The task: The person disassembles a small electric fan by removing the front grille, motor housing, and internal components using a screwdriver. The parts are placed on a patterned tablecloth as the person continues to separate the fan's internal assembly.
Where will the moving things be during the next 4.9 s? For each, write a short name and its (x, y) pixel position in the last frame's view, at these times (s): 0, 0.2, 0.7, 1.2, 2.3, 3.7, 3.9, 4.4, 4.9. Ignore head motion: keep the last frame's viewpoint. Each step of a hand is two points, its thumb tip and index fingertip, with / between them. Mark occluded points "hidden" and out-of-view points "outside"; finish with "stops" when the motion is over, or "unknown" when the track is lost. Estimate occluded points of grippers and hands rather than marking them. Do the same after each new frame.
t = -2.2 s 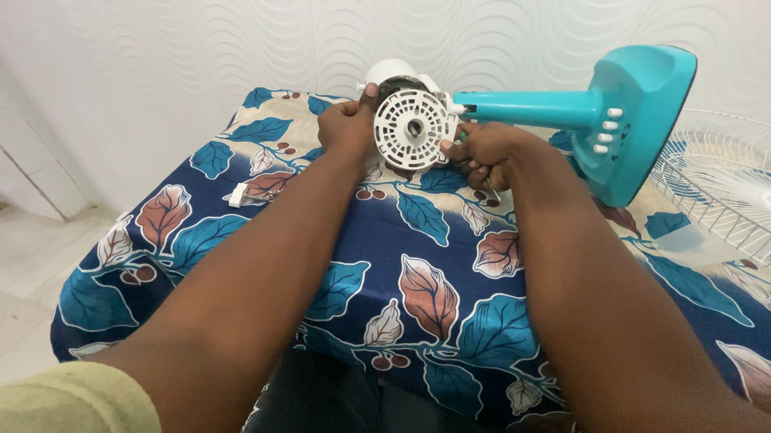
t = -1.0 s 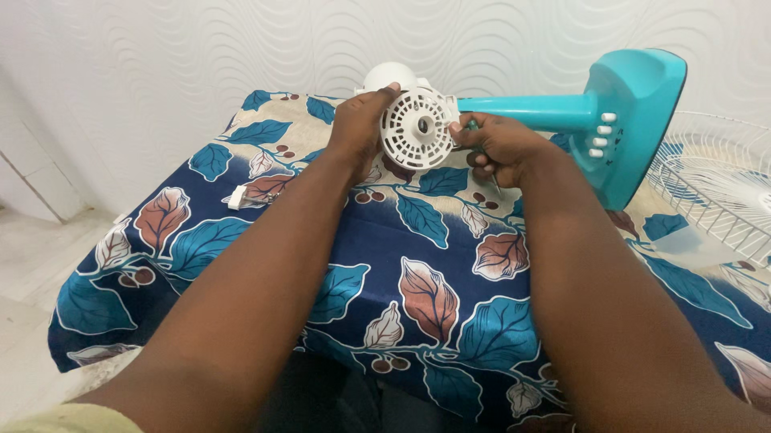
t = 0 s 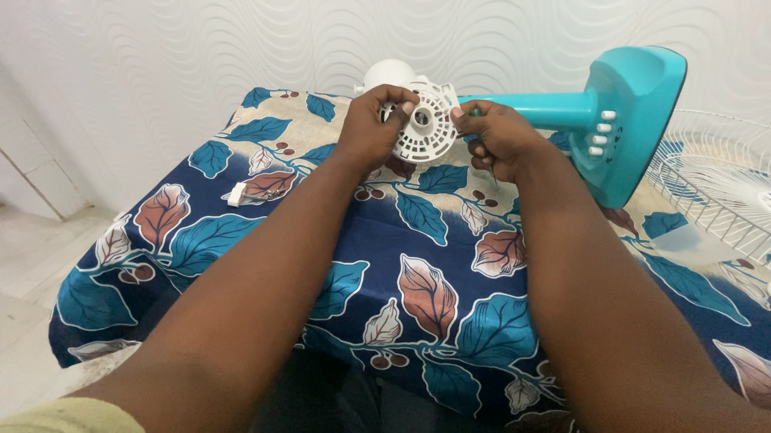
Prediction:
white round slotted motor cover: (422, 121) (423, 123) (425, 124) (423, 120) (393, 149) (406, 148) (408, 157) (422, 152) (436, 140)
green-handled screwdriver: (484, 147) (485, 147) (485, 149) (479, 144) (458, 175) (459, 174) (452, 182) (411, 209) (411, 209)
left hand: (409, 107)/(415, 106) (413, 108)/(421, 102) (416, 110)/(418, 103) (409, 106)/(402, 97) (269, 178)/(279, 178) (372, 122)/(371, 149) (374, 124)/(373, 146) (374, 126)/(379, 148) (426, 194)/(406, 189)
right hand: (451, 112)/(453, 120) (450, 113)/(452, 121) (454, 112)/(453, 121) (451, 109)/(453, 118) (422, 127)/(432, 132) (434, 111)/(432, 139) (425, 126)/(431, 156) (443, 124)/(438, 143) (456, 121)/(454, 137)

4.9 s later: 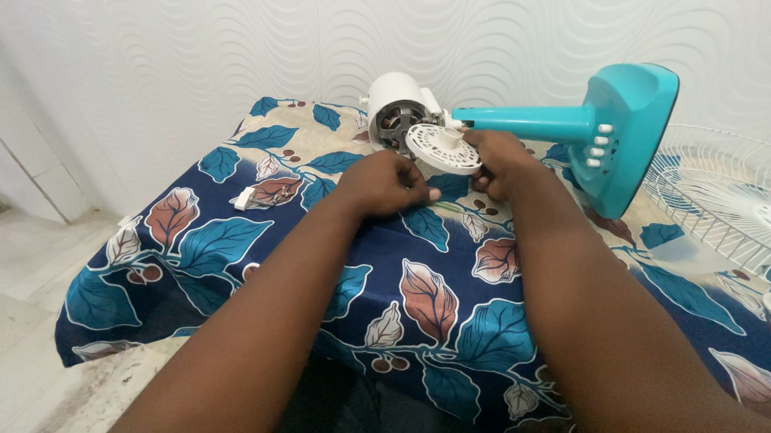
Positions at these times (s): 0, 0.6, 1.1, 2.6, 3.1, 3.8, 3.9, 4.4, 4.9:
white round slotted motor cover: (443, 148) (447, 151) (445, 151) (446, 152) (446, 153) (447, 153) (447, 154) (501, 150) (595, 167)
left hand: (433, 200)/(413, 195) (443, 174)/(409, 189) (441, 170)/(411, 187) (438, 168)/(413, 184) (437, 167)/(412, 183) (431, 166)/(411, 177) (433, 165)/(412, 175) (459, 143)/(450, 159) (534, 132)/(532, 161)
right hand: (463, 129)/(461, 145) (463, 131)/(459, 143) (464, 130)/(458, 145) (467, 135)/(461, 147) (469, 135)/(461, 149) (477, 140)/(472, 152) (480, 141)/(474, 151) (544, 160)/(524, 166) (647, 196)/(629, 214)

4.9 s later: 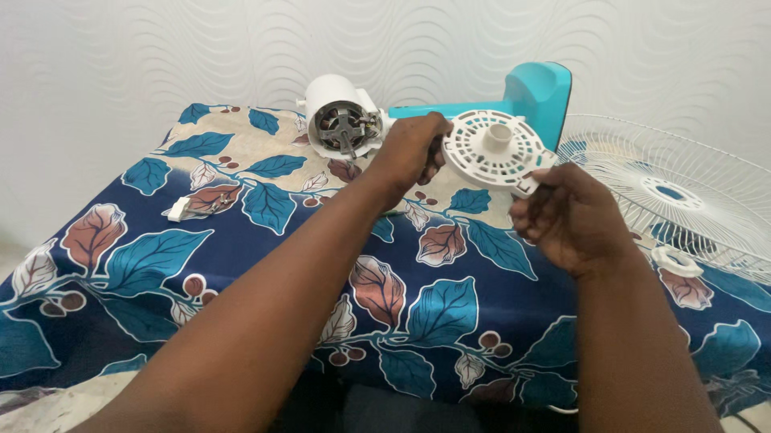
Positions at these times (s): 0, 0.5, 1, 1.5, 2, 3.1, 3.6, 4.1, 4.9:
white round slotted motor cover: (496, 149) (593, 164) (614, 171) (625, 176) (625, 178) (618, 194) stops
green-handled screwdriver: (392, 212) (392, 212) (392, 212) (392, 212) (392, 212) (392, 212) (345, 166) (385, 118) (366, 124)
left hand: (445, 121)/(447, 148) (541, 133)/(538, 170) (564, 144)/(560, 179) (574, 155)/(562, 188) (554, 152)/(543, 184) (408, 91)/(405, 113) (292, 87)/(290, 104) (302, 87)/(302, 103) (312, 87)/(307, 118)
right hand: (541, 172)/(529, 188) (651, 176)/(633, 190) (655, 180)/(622, 184) (650, 174)/(620, 181) (634, 170)/(606, 178) (389, 214)/(394, 207) (363, 180)/(368, 173) (378, 126)/(375, 135) (345, 132)/(342, 134)

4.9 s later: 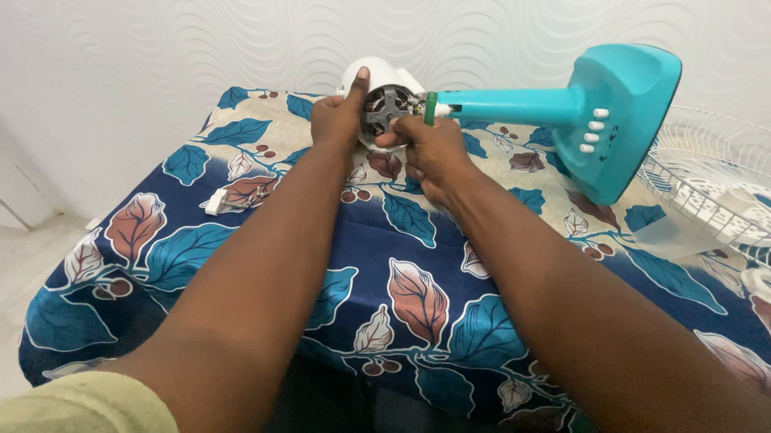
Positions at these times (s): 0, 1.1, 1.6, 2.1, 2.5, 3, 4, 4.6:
green-handled screwdriver: (430, 115) (480, 114) (478, 108) (485, 108) (466, 99) (472, 103) stops
teal fan body with motor: (551, 108) (553, 108) (555, 107) (567, 98) (568, 92) (568, 99) stops
left hand: (363, 74)/(355, 107) (372, 78)/(366, 95) (372, 81)/(364, 95) (370, 79)/(359, 87) (372, 74)/(340, 94) (376, 77)/(360, 100) (368, 74)/(316, 87) (372, 71)/(313, 85)
right hand: (397, 122)/(394, 125) (455, 109)/(443, 129) (447, 101)/(440, 113) (449, 96)/(454, 102) (434, 92)/(447, 100) (443, 90)/(443, 98) (449, 84)/(429, 101) (454, 84)/(432, 99)

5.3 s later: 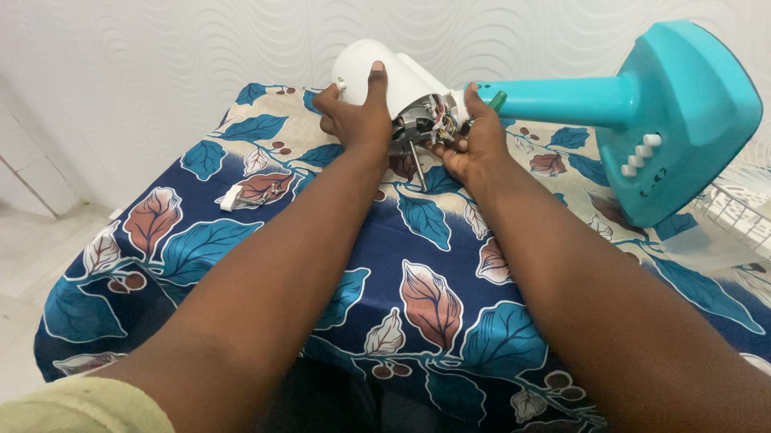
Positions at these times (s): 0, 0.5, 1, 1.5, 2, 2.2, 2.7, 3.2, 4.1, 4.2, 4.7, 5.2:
white cylindrical motor housing: (381, 81) (387, 76) (384, 78) (383, 76) (379, 79) (380, 76) (378, 76) (381, 77) (369, 81) (367, 82) (336, 83) (323, 85)
left hand: (382, 66)/(333, 88) (337, 51)/(365, 59) (319, 58)/(371, 59) (319, 55)/(372, 60) (313, 62)/(371, 66) (315, 63)/(376, 66) (345, 55)/(374, 59) (316, 50)/(370, 55) (344, 52)/(331, 91) (348, 52)/(329, 88) (317, 54)/(298, 91) (309, 56)/(277, 100)

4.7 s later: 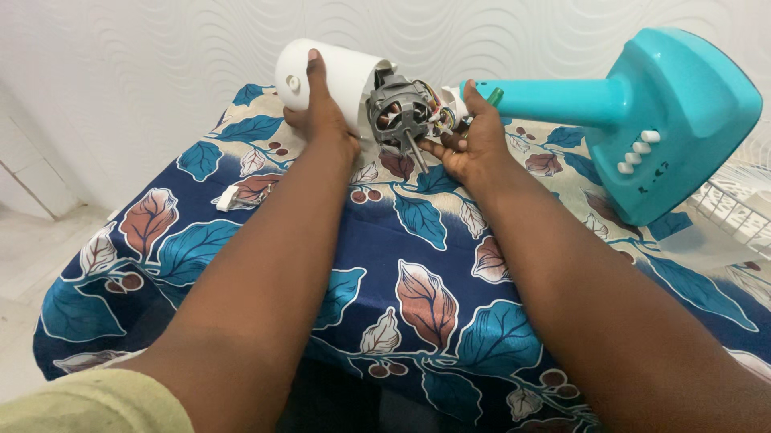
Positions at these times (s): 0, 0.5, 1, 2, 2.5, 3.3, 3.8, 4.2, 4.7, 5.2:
green-handled screwdriver: (493, 100) (493, 101) (493, 100) (488, 102) (488, 103) (489, 103) (484, 98) (432, 80) (384, 130) (394, 127)
white cylindrical motor housing: (334, 82) (321, 83) (316, 79) (326, 56) (332, 62) (322, 70) (308, 70) (301, 66) (309, 68) (315, 63)
left hand: (315, 53)/(296, 90) (307, 54)/(275, 99) (292, 50)/(282, 73) (314, 39)/(261, 31) (284, 34)/(273, 38) (271, 41)/(268, 59) (243, 47)/(274, 43) (230, 61)/(273, 47) (234, 51)/(283, 38) (251, 32)/(294, 22)
right hand: (471, 79)/(443, 100) (471, 84)/(452, 103) (467, 95)/(459, 109) (463, 102)/(453, 119) (463, 102)/(453, 119) (464, 103)/(455, 120) (472, 97)/(481, 133) (413, 65)/(410, 119) (357, 147)/(384, 118) (389, 114)/(402, 115)

